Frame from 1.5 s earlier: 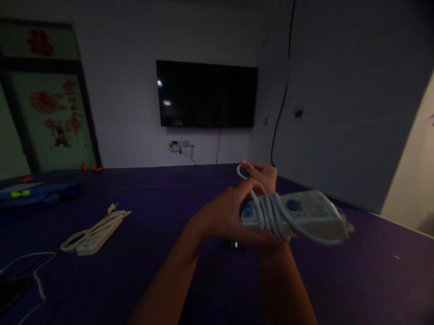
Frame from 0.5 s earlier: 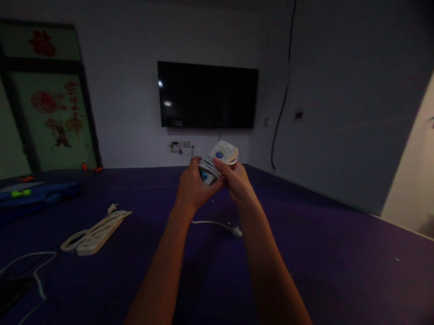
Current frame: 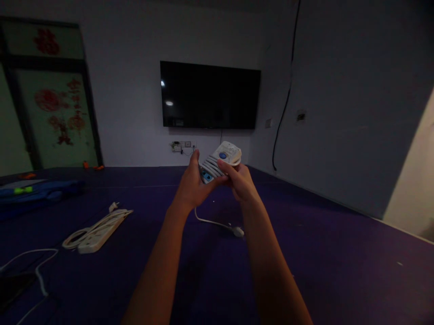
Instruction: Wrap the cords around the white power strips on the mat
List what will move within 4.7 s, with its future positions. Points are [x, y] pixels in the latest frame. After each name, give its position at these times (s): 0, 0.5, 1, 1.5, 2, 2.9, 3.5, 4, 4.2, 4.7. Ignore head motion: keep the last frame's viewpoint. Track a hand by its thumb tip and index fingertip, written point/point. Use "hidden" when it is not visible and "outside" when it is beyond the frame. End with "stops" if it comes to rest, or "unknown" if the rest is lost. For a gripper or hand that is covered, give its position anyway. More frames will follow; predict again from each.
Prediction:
white power strip with blue sockets and cord: [212, 168] [212, 168] [217, 167] [217, 163] [193, 157] [203, 161] [211, 161] [213, 163] [215, 160] [182, 157]
left hand: [223, 180]/[201, 150] [222, 175]/[203, 152] [227, 181]/[207, 156] [224, 177]/[207, 154] [203, 168]/[183, 151] [208, 171]/[195, 157] [214, 174]/[201, 153] [211, 171]/[196, 154] [214, 174]/[208, 170] [184, 168]/[177, 168]
right hand: [217, 163]/[216, 158] [220, 161]/[220, 159] [218, 159]/[220, 158] [224, 163]/[222, 159] [208, 180]/[213, 190] [213, 178]/[215, 190] [210, 165]/[214, 187] [218, 160]/[216, 180] [220, 158]/[217, 178] [221, 182]/[227, 192]

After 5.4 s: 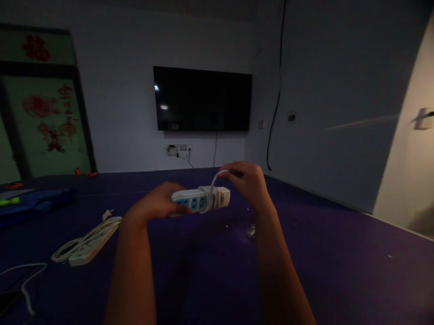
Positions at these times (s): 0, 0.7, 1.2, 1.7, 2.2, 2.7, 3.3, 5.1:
white power strip with blue sockets and cord: [202, 200] [205, 216] [208, 188] [173, 156] [156, 159] [177, 162] [203, 201] [213, 186]
left hand: [191, 212]/[191, 205] [186, 231]/[186, 216] [187, 197]/[189, 191] [169, 165]/[169, 166] [159, 166]/[153, 168] [179, 171]/[172, 170] [194, 212]/[190, 207] [196, 195]/[195, 191]
right hand: [219, 172]/[217, 174] [209, 183]/[209, 184] [201, 183]/[200, 187] [198, 181]/[194, 188] [197, 178]/[198, 185] [214, 164]/[212, 167] [204, 179]/[201, 183] unknown

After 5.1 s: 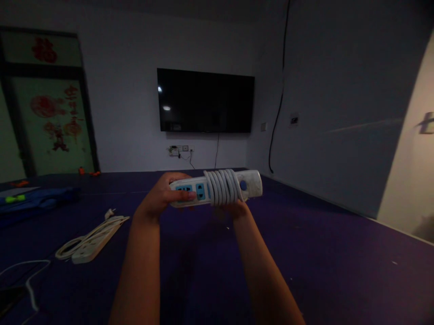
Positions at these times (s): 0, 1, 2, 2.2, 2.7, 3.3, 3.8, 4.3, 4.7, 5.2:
white power strip with blue sockets and cord: [216, 188] [202, 162] [257, 170] [270, 187] [272, 210] [273, 213] stops
left hand: [198, 196]/[198, 192] [202, 177]/[193, 170] [200, 184]/[191, 169] [187, 182]/[181, 173] [193, 184]/[187, 175] [198, 188]/[191, 179] [201, 189]/[196, 181] [204, 192]/[198, 184] [197, 186]/[192, 179] [185, 180]/[180, 176]

